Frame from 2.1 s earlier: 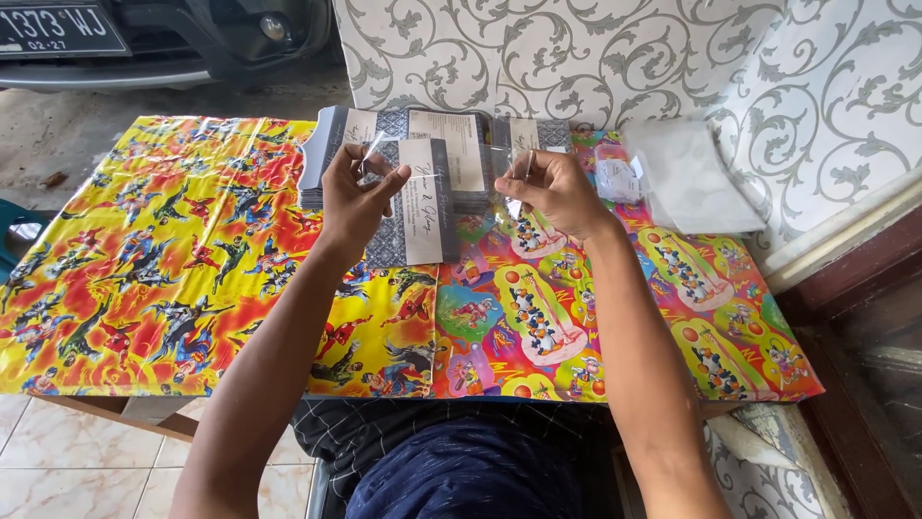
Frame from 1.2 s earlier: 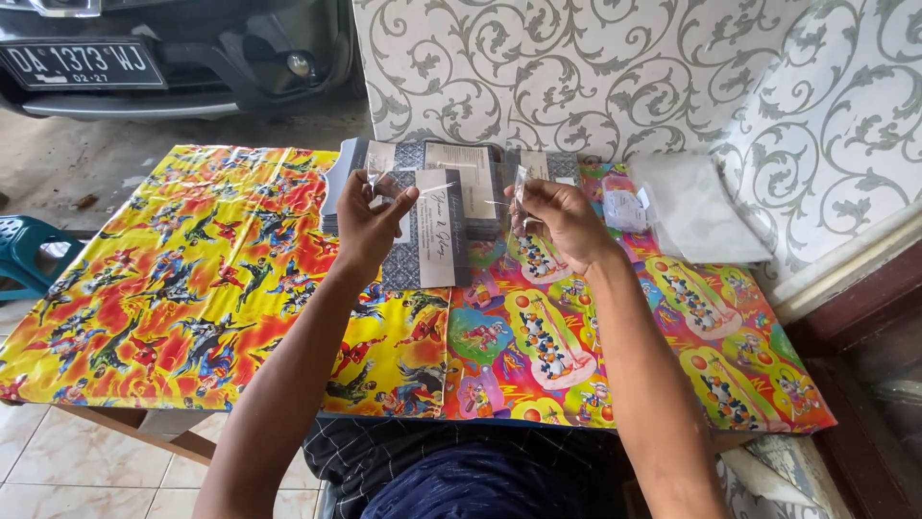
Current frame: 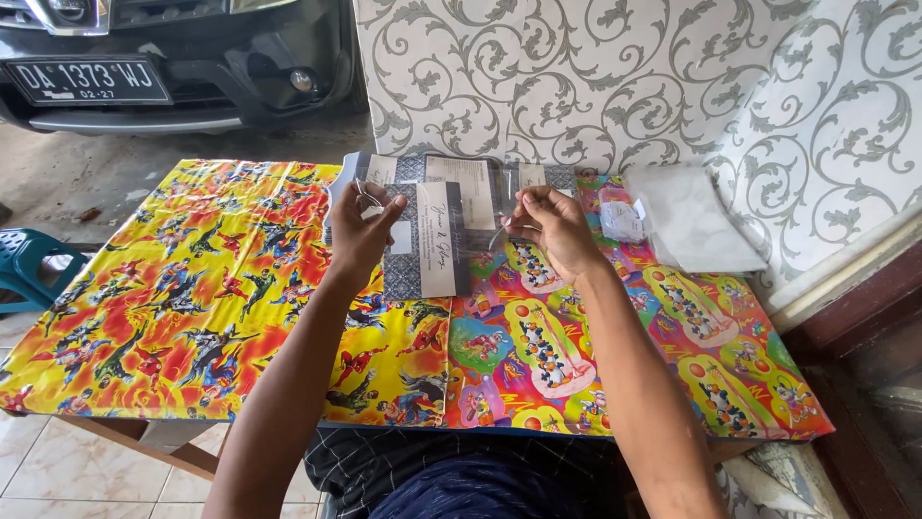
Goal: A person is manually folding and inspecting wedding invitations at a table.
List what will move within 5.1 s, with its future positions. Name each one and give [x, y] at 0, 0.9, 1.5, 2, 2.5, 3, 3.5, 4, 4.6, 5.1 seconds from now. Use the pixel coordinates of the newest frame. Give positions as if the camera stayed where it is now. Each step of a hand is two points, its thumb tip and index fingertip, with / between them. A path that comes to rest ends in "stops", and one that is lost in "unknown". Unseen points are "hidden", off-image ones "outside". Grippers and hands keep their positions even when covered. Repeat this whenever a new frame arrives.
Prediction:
clear plastic sleeve: [444, 219] [442, 214] [442, 213] [444, 211] [434, 228] [440, 239] [430, 235] [424, 264] stops
left hand: [402, 198]/[384, 192] [402, 196]/[386, 194] [400, 195]/[388, 196] [376, 179]/[377, 195] [369, 224]/[396, 232] [372, 206]/[376, 239] [422, 210]/[409, 203] [442, 236]/[426, 208] [430, 228]/[446, 224] [434, 232]/[431, 216]
right hand: [524, 197]/[517, 196] [517, 215]/[514, 194] [507, 219]/[511, 201] [511, 211]/[521, 204] [490, 239]/[489, 236] [501, 226]/[505, 240] [470, 251]/[480, 236] [455, 260]/[470, 245] [461, 256]/[469, 246] [466, 244]/[465, 226]

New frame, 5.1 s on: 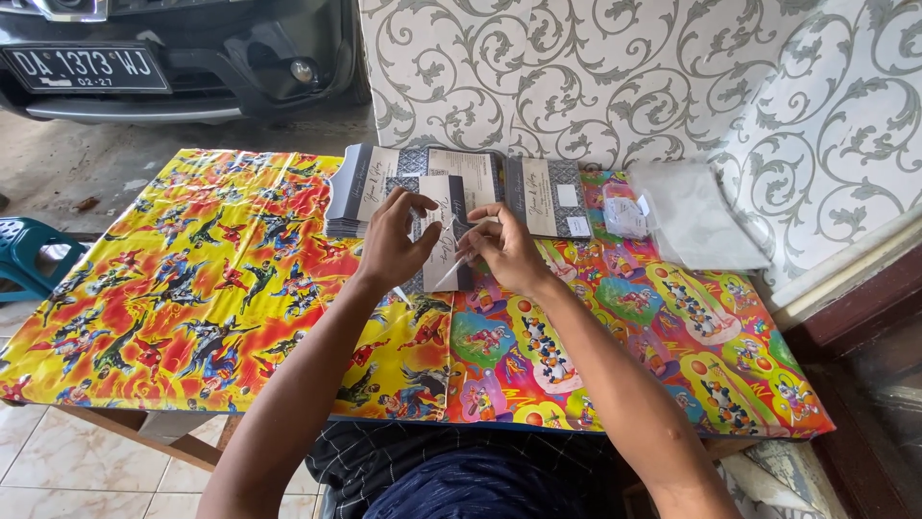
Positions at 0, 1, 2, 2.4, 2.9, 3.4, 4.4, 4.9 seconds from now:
folded navy and cream wedding invitation: [431, 234] [431, 234] [431, 234] [431, 234] [431, 234] [431, 232] [513, 181] [504, 208]
left hand: [437, 225]/[434, 208] [429, 225]/[424, 204] [414, 232]/[428, 208] [417, 227]/[425, 206] [408, 226]/[416, 202] [409, 228]/[419, 203] [420, 232]/[430, 216] [419, 226]/[423, 216]
right hand: [470, 237]/[468, 219] [469, 243]/[470, 215] [455, 248]/[449, 236] [457, 242]/[455, 221] [459, 232]/[464, 223] [460, 262]/[470, 257] [563, 170]/[565, 159] [545, 181]/[545, 175]

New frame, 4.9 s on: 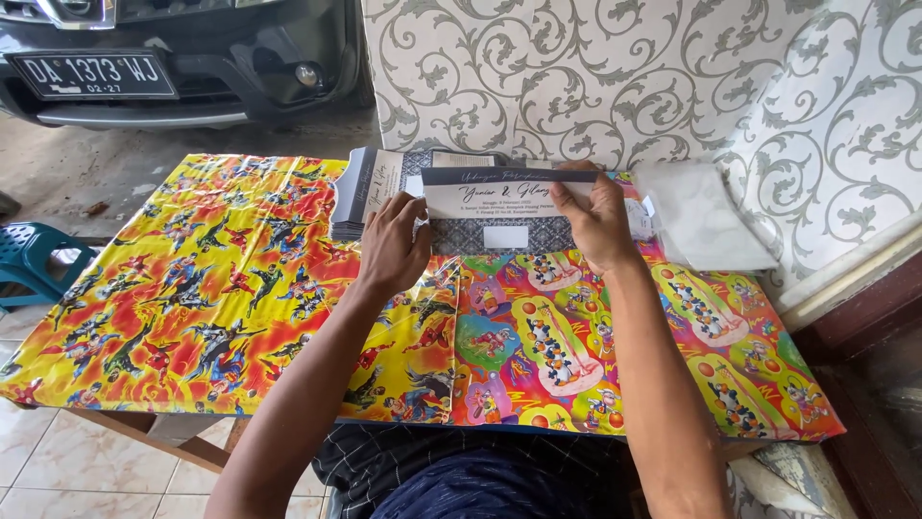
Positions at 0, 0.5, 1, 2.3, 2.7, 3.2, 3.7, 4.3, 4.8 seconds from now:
folded navy and cream wedding invitation: [507, 211] [505, 224] [509, 231] [507, 240] [508, 252] stops
left hand: [423, 229]/[427, 219] [423, 230]/[425, 217] [427, 235]/[426, 215] [434, 245]/[433, 214] [432, 246]/[436, 225] [431, 242]/[442, 223] [433, 243]/[445, 218] [421, 228]/[439, 210] [424, 222]/[439, 209]
right hand: [549, 183]/[548, 177] [547, 186]/[542, 174] [547, 194]/[540, 184] [530, 207]/[518, 193] [531, 213]/[515, 205] [534, 213]/[523, 202] stops

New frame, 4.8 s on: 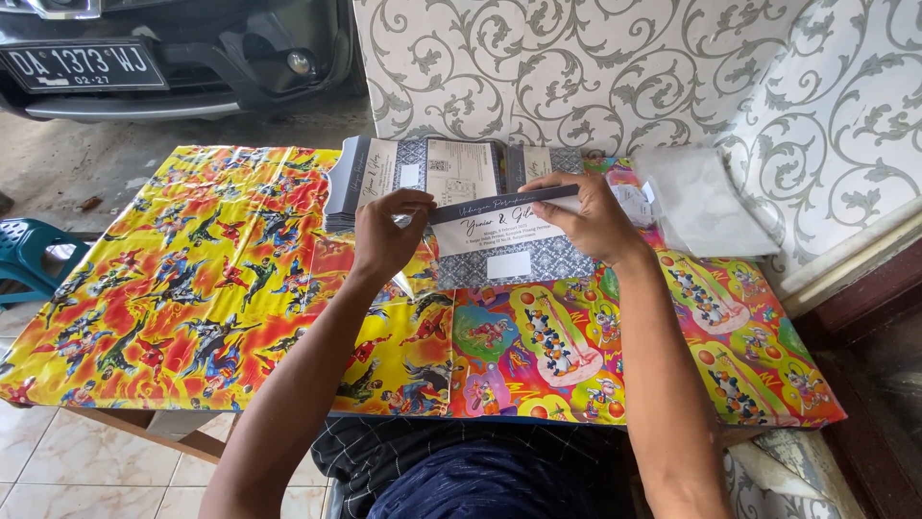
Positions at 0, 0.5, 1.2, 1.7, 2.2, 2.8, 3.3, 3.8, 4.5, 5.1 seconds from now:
clear plastic sleeve: [409, 262] [409, 259] [411, 259] [411, 255] [415, 256] [415, 260] [428, 227] [428, 226] [423, 195] [444, 212]
folded navy and cream wedding invitation: [509, 236] [511, 233] [512, 232] [505, 227] [510, 224] [497, 231] [465, 170] [446, 144] [419, 253] [444, 262]
left hand: [419, 212]/[434, 198] [420, 214]/[432, 198] [428, 214]/[439, 201] [435, 215]/[425, 185] [461, 300]/[455, 192] [468, 300]/[452, 196] [464, 247]/[406, 169] [464, 235]/[385, 159] [390, 183]/[392, 169] [404, 192]/[410, 188]
right hand: [533, 200]/[521, 187] [536, 199]/[529, 183] [532, 200]/[530, 182] [528, 198]/[532, 174] [531, 204]/[542, 174] [521, 207]/[532, 182] [485, 230]/[477, 225] [453, 238]/[457, 223] [479, 220]/[462, 220] [484, 206]/[480, 201]

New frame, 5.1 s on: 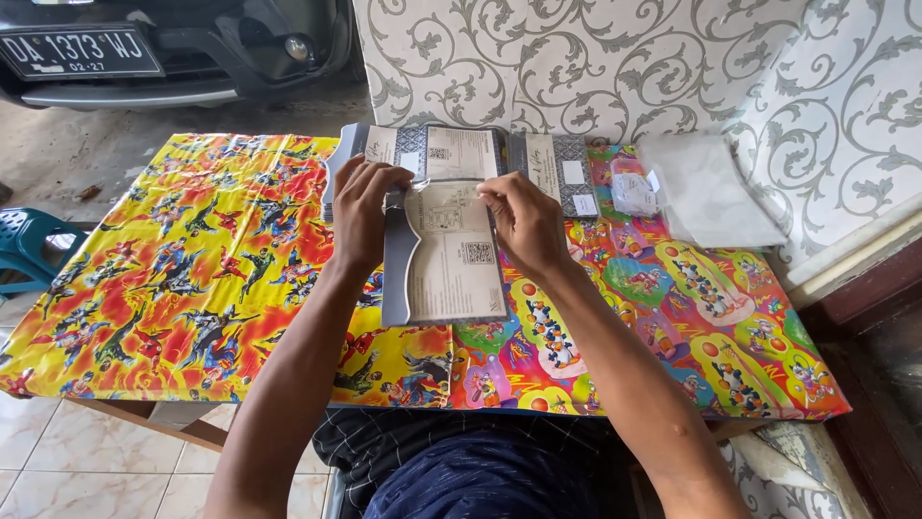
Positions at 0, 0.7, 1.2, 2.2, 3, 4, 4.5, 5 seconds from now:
clear plastic sleeve: [444, 202] [448, 210] [445, 212] [451, 211] [451, 218] [449, 217] [451, 221] [483, 211]
folded navy and cream wedding invitation: [444, 252] [448, 253] [447, 259] [463, 249] [460, 259] [455, 250] [459, 280] [490, 183]
left hand: [403, 181]/[409, 176] [410, 181]/[420, 176] [403, 180]/[415, 168] [403, 195]/[419, 176] [402, 204]/[420, 179] [397, 206]/[413, 180] [424, 210]/[440, 191] [450, 225]/[450, 204]
right hand: [485, 195]/[481, 191] [478, 205]/[477, 188] [473, 204]/[474, 201] [498, 200]/[474, 203] [479, 217]/[487, 210] [482, 218]/[487, 214] [459, 217]/[460, 224] [530, 166]/[506, 161]

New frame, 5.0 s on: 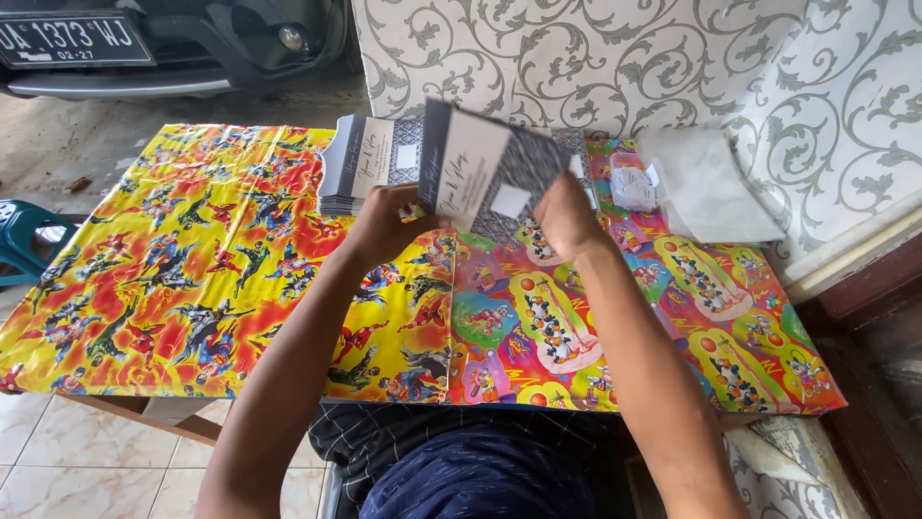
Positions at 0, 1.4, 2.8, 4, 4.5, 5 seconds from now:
clear plastic sleeve: [483, 205] [476, 182] [444, 233] stops
folded navy and cream wedding invitation: [490, 176] [466, 204] [422, 282] stops
left hand: [450, 219]/[449, 198] [448, 203]/[447, 185] [420, 174]/[428, 171] [425, 185]/[424, 171] stops
right hand: [531, 159]/[506, 154] [520, 175]/[539, 144] [496, 208]/[478, 213] [494, 203]/[489, 202] stops

